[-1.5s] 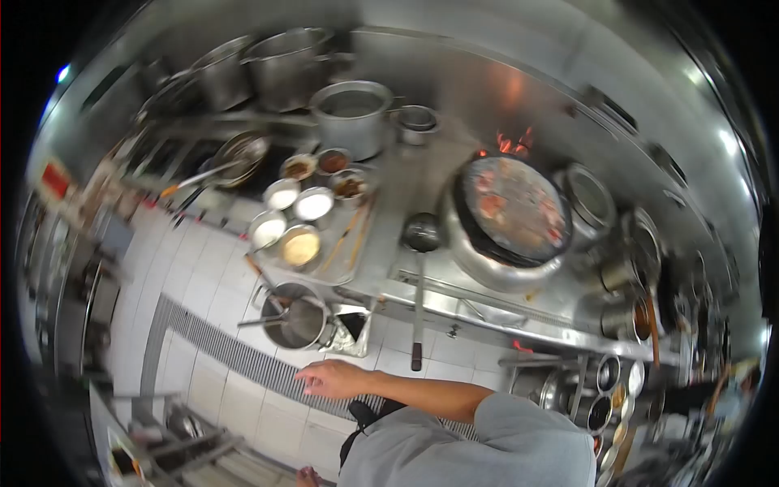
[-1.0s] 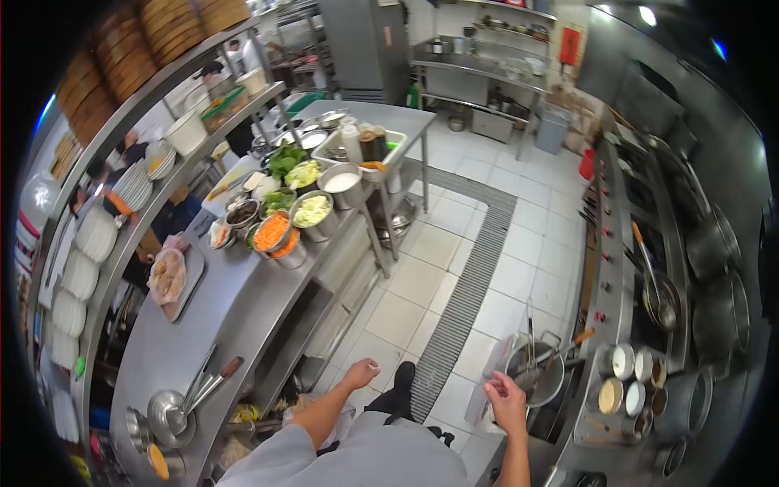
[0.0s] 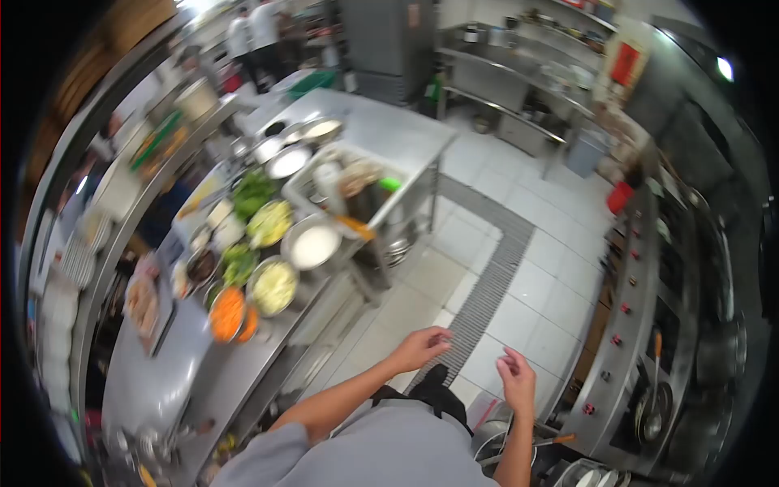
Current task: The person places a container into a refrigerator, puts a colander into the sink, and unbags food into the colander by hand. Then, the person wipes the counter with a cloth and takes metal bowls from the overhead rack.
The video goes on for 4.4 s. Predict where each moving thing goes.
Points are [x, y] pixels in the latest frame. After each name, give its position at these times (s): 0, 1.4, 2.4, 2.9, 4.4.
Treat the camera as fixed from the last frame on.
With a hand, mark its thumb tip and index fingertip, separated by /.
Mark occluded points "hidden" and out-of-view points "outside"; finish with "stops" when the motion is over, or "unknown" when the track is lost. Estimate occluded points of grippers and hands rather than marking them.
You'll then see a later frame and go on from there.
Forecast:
plastic-wrapped metal bowl of food: hidden [575, 67] [561, 59] [559, 62] [441, 18]
refrigerator door: [375, 34] [375, 34] [375, 34] [375, 34] [375, 17]
left hand: [448, 347]/[451, 338] [546, 149]/[544, 148] [543, 77]/[541, 77] [553, 87]/[548, 86] [405, 1]/[400, 1]
right hand: [500, 363]/[507, 350] [562, 289]/[561, 291] [557, 86]/[564, 84] [569, 91]/[572, 90] [447, 26]/[441, 30]

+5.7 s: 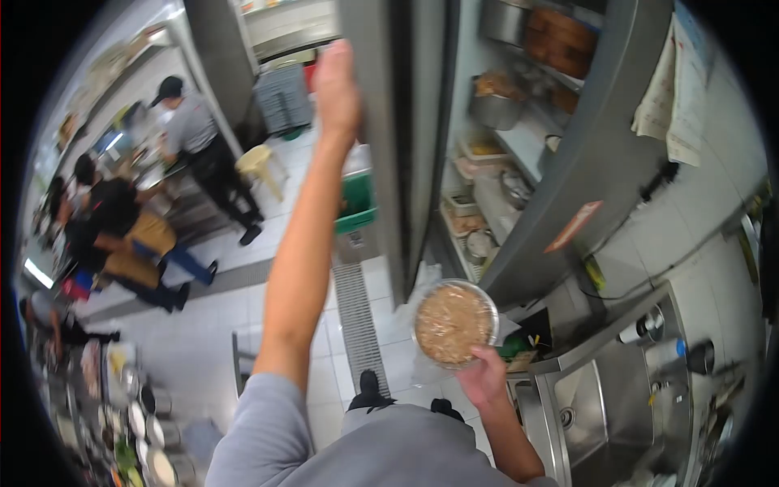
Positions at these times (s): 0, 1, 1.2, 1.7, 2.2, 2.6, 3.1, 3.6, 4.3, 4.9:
plastic-wrapped metal bowl of food: [454, 323] [518, 121] [530, 125] [533, 125] [533, 125] [533, 125] [533, 125] hidden hidden hidden
refrigerator door: [387, 134] [330, 71] [328, 68] [322, 62] [325, 39] [319, 22] [448, 125] [609, 209] [625, 433] [625, 433]
left hand: [346, 53]/[351, 44] [220, 98]/[230, 96] [219, 96]/[231, 92] [225, 99]/[237, 92] [239, 92]/[248, 88] [259, 77]/[272, 65] [375, 44]/[396, 51] [490, 55]/[480, 58] [601, 182]/[571, 147] [659, 459]/[671, 450]
right hand: [480, 349]/[465, 323] [510, 117]/[517, 142] [513, 123]/[520, 142] [474, 162]/[490, 167] [464, 330]/[465, 326] [488, 369]/[490, 362] [512, 486]/[513, 482] outside outside outside

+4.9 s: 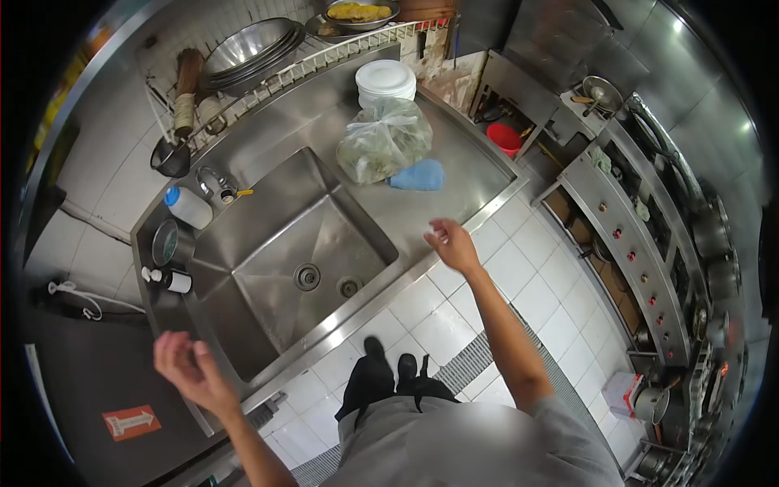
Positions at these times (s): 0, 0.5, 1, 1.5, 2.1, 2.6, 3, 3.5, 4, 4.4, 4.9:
light blue cloth: [417, 177] [396, 198] [447, 153] [462, 152] [462, 152] [462, 152] [462, 152] hidden hidden hidden hidden
clear plastic bag of green food: [383, 142] [383, 142] [383, 142] [390, 143] [403, 156] [403, 156] [403, 156] hidden hidden hidden hidden
left hand: [196, 346]/[173, 336] [335, 193]/[333, 186] [380, 145]/[369, 130] [401, 159]/[358, 162] [375, 251]/[353, 244] [363, 453]/[354, 452] [357, 462]/[350, 462] outside outside outside outside
right hand: [429, 235]/[435, 226] [410, 217]/[415, 202] [460, 157]/[460, 147] [413, 138]/[420, 123] [406, 154]/[397, 128] [401, 181]/[388, 160] [361, 201]/[351, 187] [311, 473]/[298, 481] [338, 403]/[331, 403] [335, 401]/[336, 403] outside

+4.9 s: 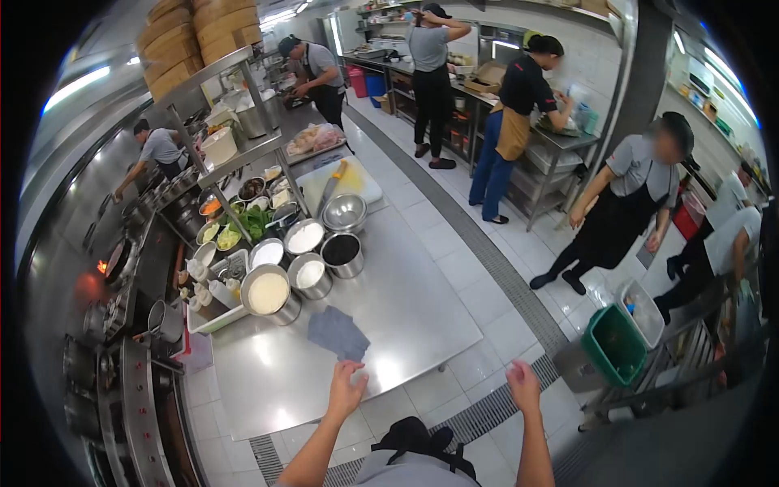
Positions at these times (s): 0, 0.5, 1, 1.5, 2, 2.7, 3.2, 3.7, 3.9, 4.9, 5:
steel colander bowl: hidden hidden hidden hidden hidden hidden [260, 15] [260, 15] [260, 15] [234, 10] [238, 8]
left hand: [365, 379]/[360, 367] [374, 313]/[366, 302] [443, 273]/[432, 267] [453, 250]/[443, 247] [427, 153]/[422, 148] [363, 81]/[360, 77] [324, 52]/[322, 48] [298, 67]/[295, 63] [287, 63]/[285, 58] [257, 56]/[256, 48] [258, 56]/[256, 48]
right hand: [509, 378]/[515, 367] [482, 291]/[481, 282] [486, 200]/[480, 193] [455, 170]/[447, 166] [442, 130]/[439, 126] [396, 85]/[394, 84] [351, 58]/[348, 56] [305, 39]/[302, 38] [282, 29]/[279, 27] [237, 7]/[239, 3] [242, 4]/[244, 0]

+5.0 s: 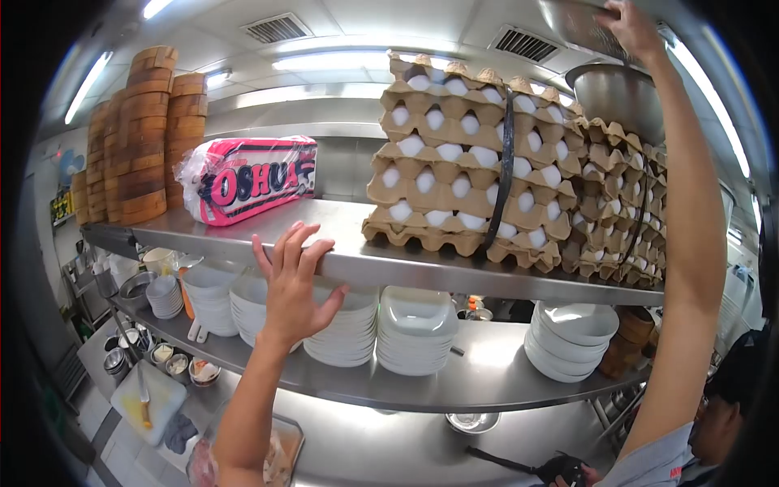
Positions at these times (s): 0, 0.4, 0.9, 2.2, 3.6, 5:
steel colander bowl: [588, 26] [372, 73] [98, 401] hidden [58, 340] [94, 271]
left hand: [339, 289]/[330, 244] [305, 356]/[289, 305] unknown
right hand: [603, 15]/[610, 4] outside [150, 445]/[134, 444] [72, 425]/[65, 414] [68, 326]/[68, 321] [108, 282]/[109, 280]

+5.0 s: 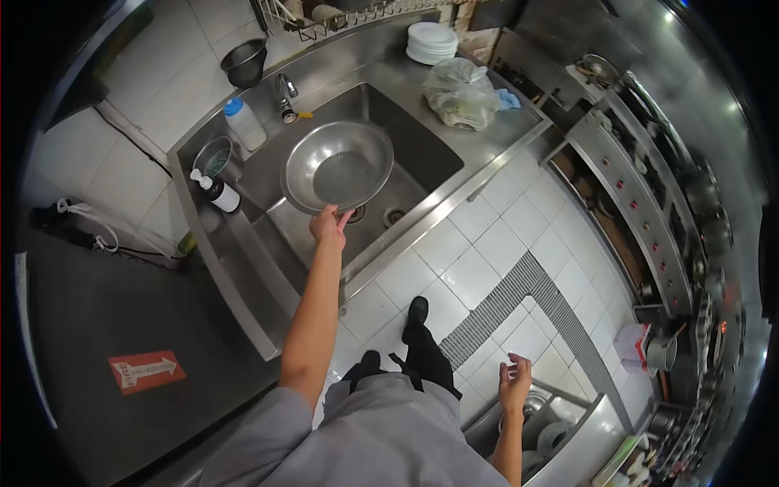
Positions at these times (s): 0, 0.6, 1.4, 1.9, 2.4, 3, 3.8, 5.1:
clear plastic bag of green food: [461, 94] [461, 94] [460, 90] [429, 93] [369, 140] [379, 152] [385, 173] [382, 176]
steel colander bowl: [337, 167] [332, 209] [329, 215] stops
left hand: [336, 204]/[333, 204] [336, 229]/[335, 236] [457, 80]/[454, 79] [433, 71]/[437, 84] [385, 88]/[391, 104] [390, 119]/[387, 131] [356, 137]/[356, 135] [360, 179]/[352, 178]
right hand: [504, 364]/[511, 355] [446, 156]/[442, 145] [475, 93]/[486, 81] [458, 98]/[457, 79] [396, 135]/[401, 114] [398, 155]/[401, 151] [416, 194]/[421, 193] [421, 190]/[428, 194]

